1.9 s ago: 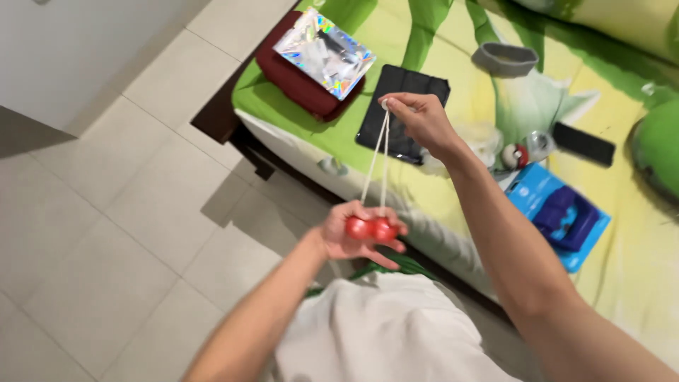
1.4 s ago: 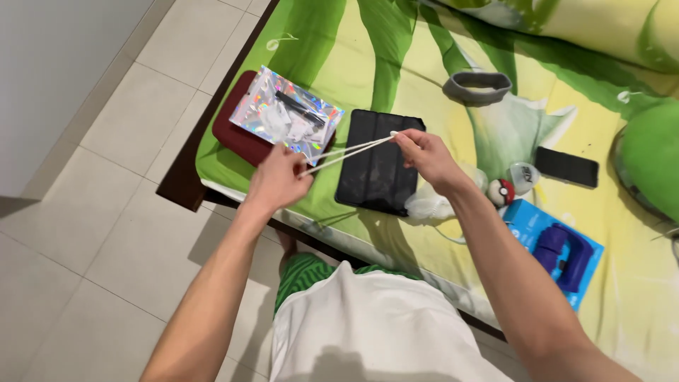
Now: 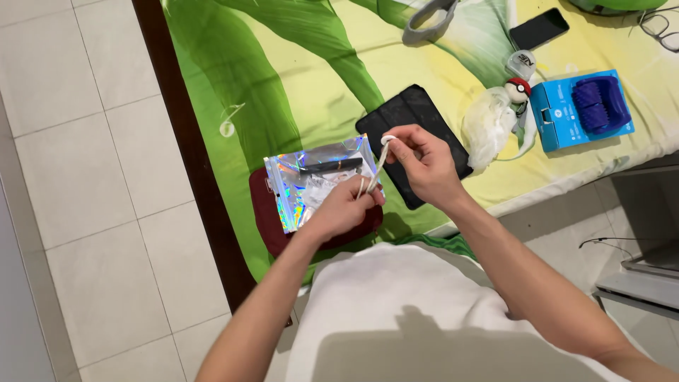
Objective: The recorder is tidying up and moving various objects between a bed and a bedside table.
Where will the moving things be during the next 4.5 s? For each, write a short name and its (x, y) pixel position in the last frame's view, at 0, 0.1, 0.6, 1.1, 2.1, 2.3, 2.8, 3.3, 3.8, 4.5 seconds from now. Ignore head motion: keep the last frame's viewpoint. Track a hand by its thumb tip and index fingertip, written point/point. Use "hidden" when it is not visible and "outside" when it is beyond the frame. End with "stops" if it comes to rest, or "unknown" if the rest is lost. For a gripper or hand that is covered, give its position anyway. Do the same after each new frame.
red clacker balls on white string: (373, 194) (369, 199) (446, 210) (517, 199) (459, 195) (468, 173) (462, 166) (456, 149) (505, 134) (474, 107)
thin white plastic bag: (489, 127) (489, 127) (489, 127) (489, 127) (486, 108) (481, 113) (473, 117) (510, 92) (502, 105) (473, 125)
left hand: (372, 196)/(380, 196) (376, 191)/(388, 188) (434, 172)/(456, 177) (479, 176)/(486, 159) (470, 177)/(476, 166) (481, 132)/(479, 144) (467, 131)/(465, 133) (474, 148)/(466, 144) (527, 126)/(520, 128) (462, 101)/(462, 111)
right hand: (392, 145)/(386, 140) (392, 149)/(387, 141) (433, 113)/(423, 99) (538, 181)/(523, 162) (497, 113)/(491, 108) (484, 153)/(477, 139) (506, 112)/(492, 125) (521, 88)/(511, 87) (545, 91)/(532, 86) (524, 111)/(511, 111)

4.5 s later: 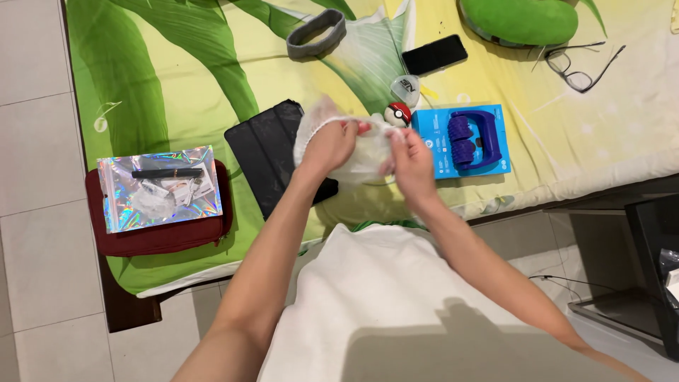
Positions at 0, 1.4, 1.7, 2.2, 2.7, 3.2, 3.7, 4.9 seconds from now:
red clacker balls on white string: (362, 128) (342, 138) (359, 142) (352, 134) hidden hidden hidden hidden
thin white plastic bag: (355, 146) (361, 143) (355, 130) (353, 121) (369, 122) (367, 154) (362, 146) (368, 135)
red and white Poké Ball toy: (398, 115) (398, 115) (394, 132) (385, 145) (374, 160) hidden hidden hidden
small clear round case with black lettering: (404, 89) (404, 89) (404, 89) (404, 89) (404, 89) (404, 89) (404, 89) (388, 117)
left hand: (346, 122)/(353, 132) (335, 157)/(334, 106) (351, 158)/(354, 99) (336, 133)/(357, 105) (351, 163)/(374, 125) (382, 196)/(390, 154) (332, 159)/(341, 112) (352, 130)/(348, 103)
right hand: (394, 137)/(385, 136) (403, 144)/(400, 137) (386, 119)/(388, 103) (393, 150)/(387, 125) (381, 149)/(358, 140) (350, 154)/(348, 158) (357, 184)/(363, 165) (390, 104)/(373, 104)

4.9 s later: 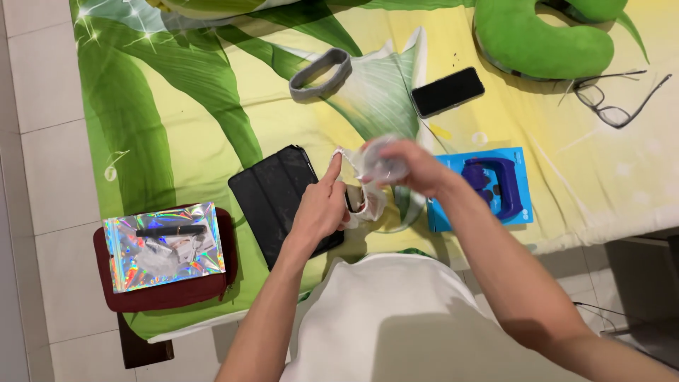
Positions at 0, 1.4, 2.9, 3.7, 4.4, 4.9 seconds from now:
thin white plastic bag: (355, 193) (321, 141) (354, 203) (354, 216) (339, 230) (355, 242)
gray fabric headband: (320, 75) (305, 76) (343, 106) stops
left hand: (339, 185)/(338, 152) (329, 174)/(320, 104) (311, 240)/(327, 216) (342, 241)/(330, 212) (346, 249)/(348, 236) (354, 239)/(364, 226)
right hand: (382, 152)/(366, 150) (336, 99)/(336, 107) (397, 180)/(398, 173) (369, 199)/(368, 197) (343, 223)/(340, 218) (335, 270)/(334, 223)

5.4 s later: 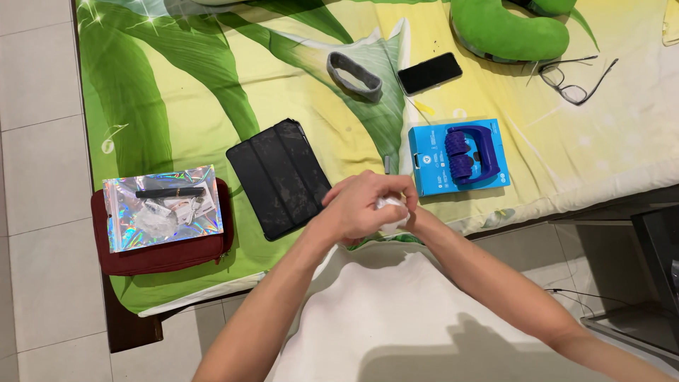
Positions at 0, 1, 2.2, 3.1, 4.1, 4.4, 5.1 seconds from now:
thin white plastic bag: (390, 212) (380, 139) (390, 175) (494, 219) outside outside outside
left hand: (396, 212)/(407, 204) (290, 141)/(321, 147) (380, 228)/(362, 167) (506, 177)/(485, 196) outside/(676, 213) outside outside
right hand: (350, 214)/(332, 200) (357, 117)/(344, 136) (365, 178)/(375, 168) (578, 291)/(596, 280) outside outside outside

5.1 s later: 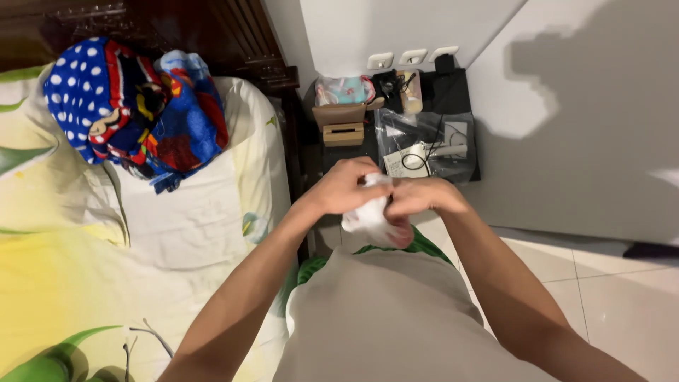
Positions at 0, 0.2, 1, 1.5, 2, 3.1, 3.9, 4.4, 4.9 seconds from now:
thin white plastic bag: (375, 214) (396, 178) (384, 65) (393, 28) outside (380, 31) (377, 33) (379, 42) (372, 27)
left hand: (386, 190)/(378, 184) (376, 142)/(383, 154) (378, 87)/(356, 74) (382, 55)/(388, 57) (395, 63)/(404, 57) (372, 70)/(370, 58) (374, 86)/(378, 70) (372, 96)/(364, 90) (374, 101)/(370, 80)
right hand: (387, 216)/(388, 215) (396, 177)/(380, 174) (396, 109)/(380, 114) (393, 91)/(390, 89) (402, 89)/(406, 92) (389, 73)/(390, 75) (376, 95)/(379, 91) (399, 113)/(415, 103) (380, 110)/(408, 94)

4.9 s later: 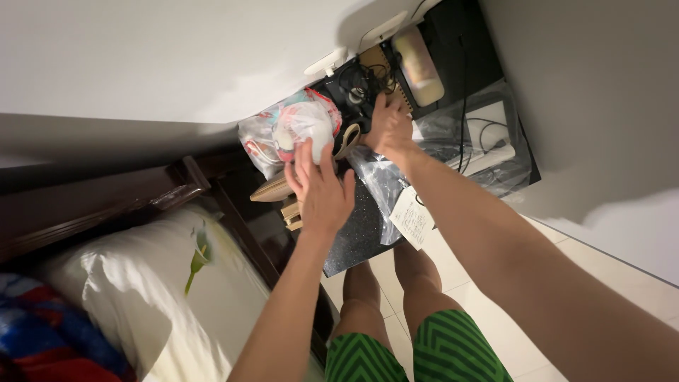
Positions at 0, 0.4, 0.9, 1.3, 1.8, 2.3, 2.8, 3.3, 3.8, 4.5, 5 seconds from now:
dark smartphone: (366, 103) (355, 111) (406, 117) (391, 199) (348, 198) (344, 178) (343, 178) (340, 208) (340, 208) hidden hidden
brown spiral notebook: (380, 69) (380, 69) (380, 69) (380, 69) (380, 69) (380, 69) (380, 69) (380, 69) (346, 74) (374, 55) (370, 55)
tangled black cable: (363, 85) (333, 95) (362, 23) (362, 23) (362, 23) (362, 23) (362, 23) (362, 23) (362, 23) (380, 4) (357, 15)
left hand: (350, 171)/(326, 143) (368, 186)/(354, 151) (371, 193)/(362, 158) (359, 183)/(341, 163) (326, 201)/(315, 195) (337, 177)/(299, 168) (338, 185)/(299, 177) (352, 227)/(322, 221) (363, 93)/(345, 88) (372, 83)/(332, 88) (363, 75)/(347, 81)
right hand: (357, 138)/(387, 89) (366, 124)/(372, 109) (427, 106)/(434, 96) (424, 188)/(402, 165) (369, 186)/(373, 171) (362, 160)/(378, 137) (362, 166)/(372, 149) (395, 95)/(423, 75) (371, 103)/(416, 63) (368, 106)/(394, 62) (375, 85)/(410, 48)

